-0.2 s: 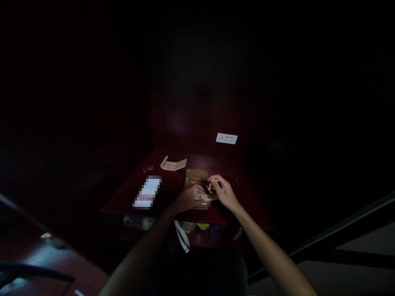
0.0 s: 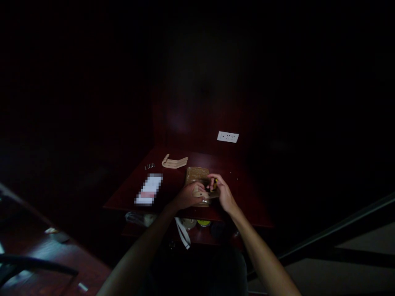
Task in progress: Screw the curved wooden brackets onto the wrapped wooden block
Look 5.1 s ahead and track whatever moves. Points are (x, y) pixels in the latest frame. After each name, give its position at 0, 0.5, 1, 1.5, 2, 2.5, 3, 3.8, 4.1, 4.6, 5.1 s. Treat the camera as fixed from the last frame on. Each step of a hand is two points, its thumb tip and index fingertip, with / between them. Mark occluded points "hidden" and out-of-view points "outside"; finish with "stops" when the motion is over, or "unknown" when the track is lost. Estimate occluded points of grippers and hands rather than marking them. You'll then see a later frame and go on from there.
right hand: (217, 180)/(208, 177) (211, 182)/(208, 176) (217, 185)/(211, 174) (216, 185)/(210, 176) (210, 182)/(215, 177) (209, 184)/(213, 182) (210, 182)/(217, 183) (213, 187)/(211, 182) stops

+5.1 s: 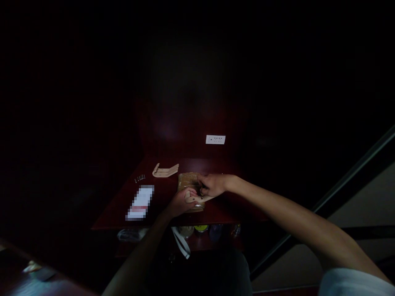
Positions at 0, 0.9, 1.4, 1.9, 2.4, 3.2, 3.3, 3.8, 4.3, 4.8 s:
yellow and black screwdriver: (202, 190) (203, 190) (202, 190) (202, 190) (202, 189) (202, 189) (202, 188) (217, 168) (215, 179) (209, 182)
wrapped wooden block: (191, 191) (191, 191) (190, 191) (191, 191) (190, 192) (190, 192) (191, 192) (191, 191) (197, 195) (202, 199)
curved wooden bracket: (202, 199) (202, 200) (201, 200) (202, 200) (201, 198) (201, 199) (201, 199) (201, 197) (179, 192) (184, 203)
left hand: (197, 203)/(197, 195) (197, 204)/(196, 195) (197, 203)/(197, 196) (197, 204)/(197, 195) (194, 205)/(196, 186) (189, 204)/(190, 193) (190, 205)/(191, 193) (189, 198)/(179, 187) (178, 189)/(178, 187) (181, 200)/(181, 199)
right hand: (203, 192)/(201, 186) (203, 192)/(204, 187) (201, 194)/(199, 187) (202, 191)/(201, 187) (202, 190)/(203, 187) (197, 188)/(201, 184) (196, 188)/(202, 184) (217, 167)/(217, 168) (215, 177)/(216, 178) (210, 181)/(209, 182)

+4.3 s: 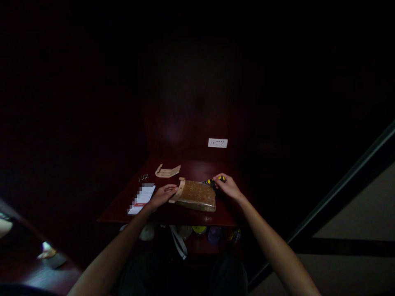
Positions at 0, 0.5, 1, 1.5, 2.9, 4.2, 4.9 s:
yellow and black screwdriver: (214, 180) (208, 183) (208, 183) (207, 183) (216, 187) (213, 196) (215, 197)
wrapped wooden block: (196, 195) (201, 200) (202, 200) (204, 200) (198, 201) stops
curved wooden bracket: (179, 192) (183, 202) (184, 202) (186, 203) (194, 213) (206, 211) (206, 210)
left hand: (178, 188)/(178, 186) (180, 198)/(181, 198) (181, 213)/(178, 187) (185, 217)/(182, 186) (183, 210)/(186, 198) (195, 216)/(196, 206) (195, 216)/(196, 205)
right hand: (214, 178)/(215, 180) (209, 182)/(209, 183) (210, 182)/(209, 183) (208, 183)/(208, 183) (217, 185)/(216, 186) (213, 199)/(212, 198) (215, 200)/(213, 199)

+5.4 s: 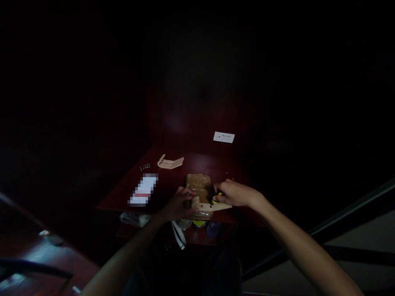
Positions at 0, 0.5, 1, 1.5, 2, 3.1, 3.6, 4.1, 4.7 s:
yellow and black screwdriver: (218, 197) (215, 197) (214, 197) (232, 171) (220, 171) (221, 173) (217, 174) (216, 176) (217, 178)
wrapped wooden block: (199, 195) (199, 196) (199, 196) (192, 193) stops
curved wooden bracket: (209, 207) (209, 208) (209, 207) (202, 203) stops
curved wooden bracket: (170, 166) (170, 166) (170, 166) (170, 166) (171, 165) (179, 166) (193, 181) (196, 186) (197, 188)
left hand: (198, 212)/(199, 201) (198, 212)/(199, 201) (198, 211)/(199, 200) (189, 207)/(190, 197) (164, 162)/(163, 159) (168, 161)/(166, 158) (183, 175)/(186, 167) (183, 181)/(187, 176) (188, 186)/(184, 186)
right hand: (215, 199)/(217, 197) (208, 196)/(215, 194) (210, 196)/(216, 195) (237, 174)/(235, 173) (223, 175)/(222, 174) (224, 178)/(223, 176) (222, 179)/(220, 177) (219, 179)/(217, 177) (220, 179)/(218, 180)

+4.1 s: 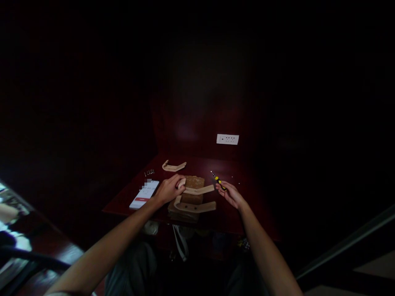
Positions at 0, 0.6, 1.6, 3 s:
yellow and black screwdriver: (218, 180) (219, 182) (220, 182) (230, 189)
curved wooden bracket: (196, 191) (196, 193) (202, 190) (201, 197)
left hand: (181, 186)/(185, 180) (184, 190)/(181, 191) (186, 193)/(186, 191) (185, 194)/(189, 189)
right hand: (221, 183)/(220, 182) (222, 183)/(220, 184) (221, 186)/(221, 189) (220, 195)/(227, 200)

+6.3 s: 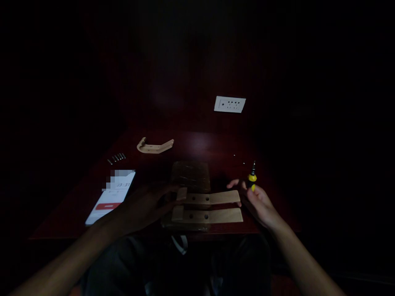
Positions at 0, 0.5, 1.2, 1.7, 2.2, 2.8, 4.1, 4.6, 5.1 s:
left hand: (177, 203)/(183, 188) (179, 200)/(184, 189) (177, 200)/(184, 188) (174, 202)/(183, 189) (175, 201)/(183, 189) (176, 202)/(182, 190) (151, 179)/(157, 166) (122, 153)/(121, 149) (126, 156)/(126, 156)
right hand: (247, 189)/(241, 193) (239, 191)/(235, 184) (233, 196)/(230, 192) (236, 192)/(232, 190) (236, 194)/(244, 197) (235, 194)/(247, 198) (241, 187)/(235, 189) (239, 187)/(238, 193) (238, 188)/(236, 193)

